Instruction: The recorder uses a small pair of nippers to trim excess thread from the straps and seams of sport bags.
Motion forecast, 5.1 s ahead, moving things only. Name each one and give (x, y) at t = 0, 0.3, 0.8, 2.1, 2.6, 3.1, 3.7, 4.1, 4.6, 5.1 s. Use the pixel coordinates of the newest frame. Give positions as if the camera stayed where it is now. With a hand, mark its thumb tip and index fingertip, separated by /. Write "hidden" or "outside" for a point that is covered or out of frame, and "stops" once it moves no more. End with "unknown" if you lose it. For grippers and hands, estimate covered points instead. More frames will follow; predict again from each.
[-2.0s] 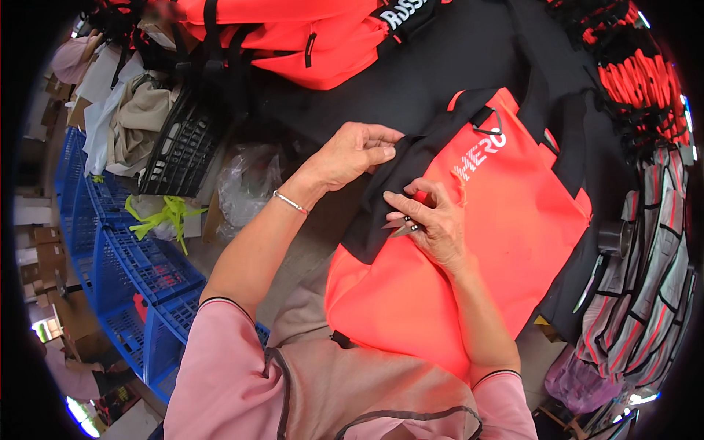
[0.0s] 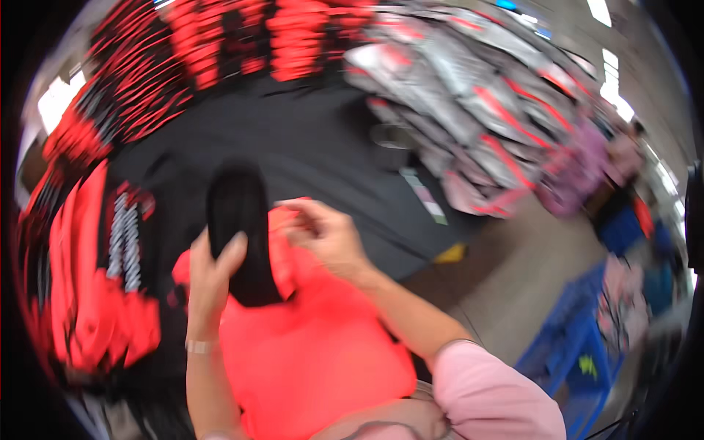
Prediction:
neon orange HERO backpack: (303, 330) (319, 322) (293, 329) (303, 320) (299, 310) (294, 327) (287, 341) (289, 334) stops
small thread nippers: (299, 223) (321, 257) (328, 282) hidden (349, 315) (391, 350) (328, 311) (338, 316) (363, 341) (362, 343)
left hand: (234, 236)/(233, 213) (312, 324)/(306, 301) (319, 342)/(310, 328) (322, 351)/(318, 338) (311, 375)/(289, 363) (275, 340)/(249, 319) (337, 367)/(325, 354) (337, 369)/(330, 360) (343, 369)/(339, 359) (340, 366)/(340, 359)
right hand: (283, 238)/(282, 216) (304, 261)/(315, 268) (335, 284)/(319, 275) (347, 338)/(354, 332) (340, 324)/(343, 322) (395, 354)/(387, 347) (306, 323)/(317, 327) (325, 322)/(331, 321) (366, 346)/(374, 335) (365, 350)/(371, 334)

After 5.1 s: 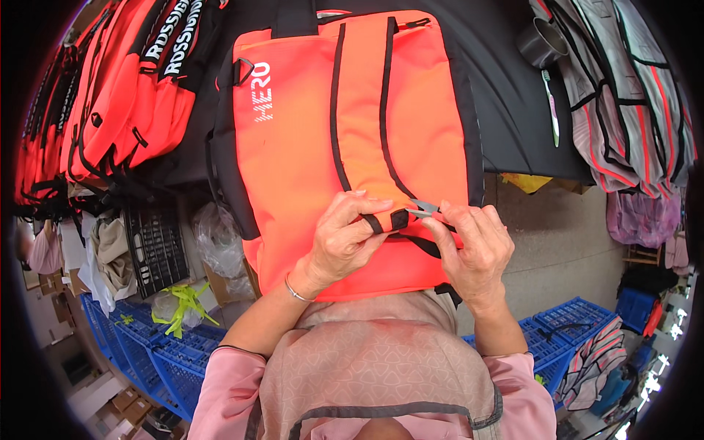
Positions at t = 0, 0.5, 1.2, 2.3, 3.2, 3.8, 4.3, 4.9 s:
neon orange HERO backpack: (350, 159) (349, 161) (350, 158) (349, 156) (349, 155) (349, 154) (348, 160) (368, 148)
small thread nippers: (431, 211) (429, 213) (433, 190) (455, 202) (425, 213) (463, 159) (424, 175) (355, 214)
left hand: (384, 228)/(393, 219) (384, 230)/(395, 217) (392, 236)/(392, 220) (391, 236)/(390, 220) (394, 238)/(391, 219) (403, 261)/(397, 242) (367, 201)/(362, 190) (350, 194)/(358, 201)
right hand: (429, 222)/(448, 207) (429, 223)/(446, 207) (441, 198)/(432, 200) (443, 205)/(440, 205) (423, 217)/(440, 216) (428, 167)/(451, 141) (413, 181)/(430, 153) (375, 211)/(368, 201)

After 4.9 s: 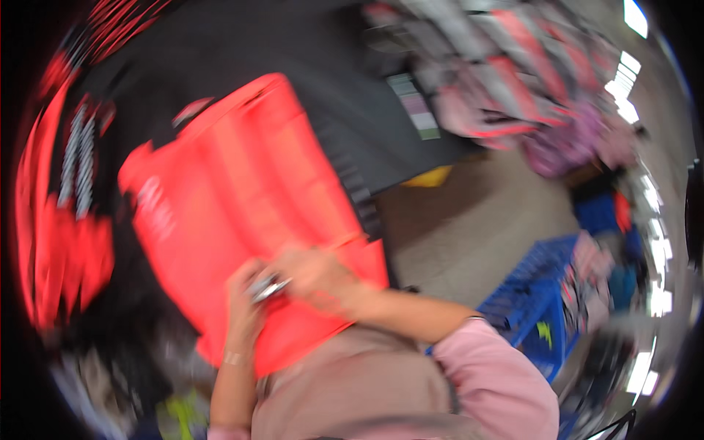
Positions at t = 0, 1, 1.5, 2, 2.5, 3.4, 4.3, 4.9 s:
neon orange HERO backpack: (259, 225) (239, 243) stops
small thread nippers: (269, 288) (306, 251) (303, 252) (308, 243) (302, 246) (303, 244) (303, 252) (301, 245)
left hand: (260, 272)/(270, 275) (275, 262)/(284, 259) (281, 261)/(288, 259) (278, 260)/(290, 258) (277, 260)/(290, 257) (277, 257)/(290, 260) stops
right hand: (285, 278)/(275, 273) (308, 260)/(312, 240) (306, 258)/(311, 242) (309, 251)/(313, 234) (305, 254)/(308, 237) (301, 256)/(304, 241) (305, 257)/(307, 240) (304, 250)/(305, 233)

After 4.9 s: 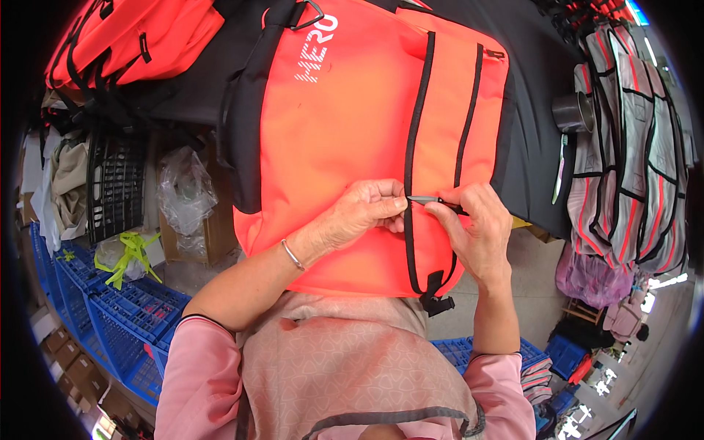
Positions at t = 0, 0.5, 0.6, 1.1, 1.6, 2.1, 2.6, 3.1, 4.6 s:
neon orange HERO backpack: (372, 148) (375, 151) (378, 153) (411, 145) (416, 143) (416, 142) (410, 140) (407, 140) (401, 158)
small thread nippers: (435, 202) (448, 234) (448, 239) (474, 236) (470, 240) (472, 233) (470, 238) (464, 231) (465, 262)
left hand: (404, 200)/(409, 208) (412, 201)/(413, 214) (417, 206)/(416, 212) (455, 217)/(456, 211) (456, 212)/(457, 207) (455, 214)/(454, 210) (449, 214)/(444, 212) (445, 214)/(442, 212) (469, 189)/(452, 192)
right hand: (432, 207)/(449, 196) (436, 237)/(454, 231) (439, 243)/(457, 241) (465, 241)/(483, 245) (466, 241)/(479, 239) (469, 238)/(484, 241) (467, 239)/(472, 239) (464, 235)/(474, 237) (457, 256)/(466, 242)

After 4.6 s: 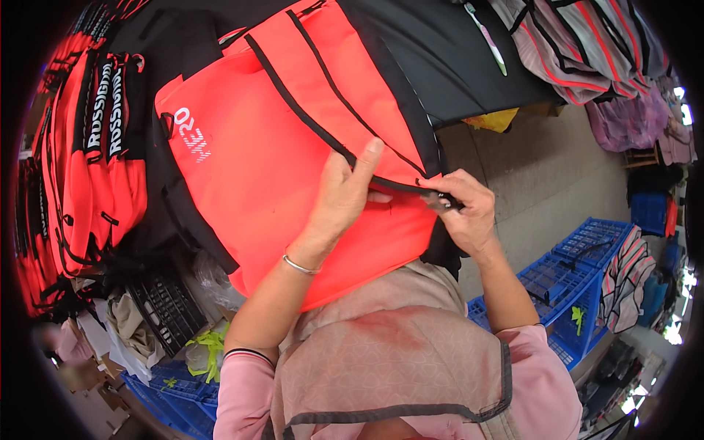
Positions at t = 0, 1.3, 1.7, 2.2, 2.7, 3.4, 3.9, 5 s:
small thread nippers: (440, 200) (446, 148) (427, 164) (426, 197) (412, 207) (396, 182) (389, 179) (477, 144)
left hand: (375, 137)/(377, 147) (385, 144)/(375, 141) (378, 171)/(372, 167) (373, 211)/(363, 203) (378, 206)/(379, 190) (377, 214)/(365, 206) (375, 217)/(365, 209) (267, 209)/(278, 245)
right hand: (429, 199)/(425, 182) (415, 163)/(416, 162) (403, 177)/(404, 179) (414, 206)/(411, 190) (413, 215)/(424, 203) (405, 191)/(410, 174) (399, 185)/(404, 171) (451, 134)/(459, 136)

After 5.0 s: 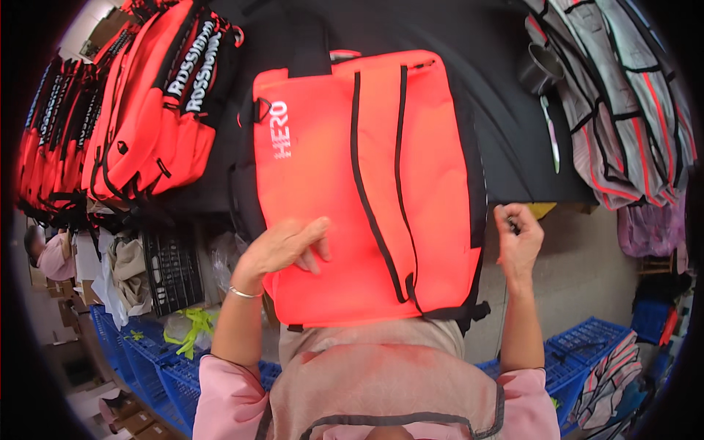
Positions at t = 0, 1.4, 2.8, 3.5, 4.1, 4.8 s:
neon orange HERO backpack: (365, 192) (357, 186) (340, 191) (335, 206) (348, 191) (350, 192)
small thread nippers: (514, 225) (361, 51) (364, 114) (421, 140) (388, 183) (391, 198)
left hand: (325, 226)/(320, 261) (339, 139)/(325, 137) (257, 17)/(271, 28) (373, 206)/(370, 182) (352, 207)/(349, 190) (356, 214)/(360, 199)
right hand: (495, 211)/(501, 215) (345, 50)/(357, 61) (335, 105)/(339, 114) (383, 147)/(400, 155) (394, 189)/(396, 178) (384, 208)/(391, 200)

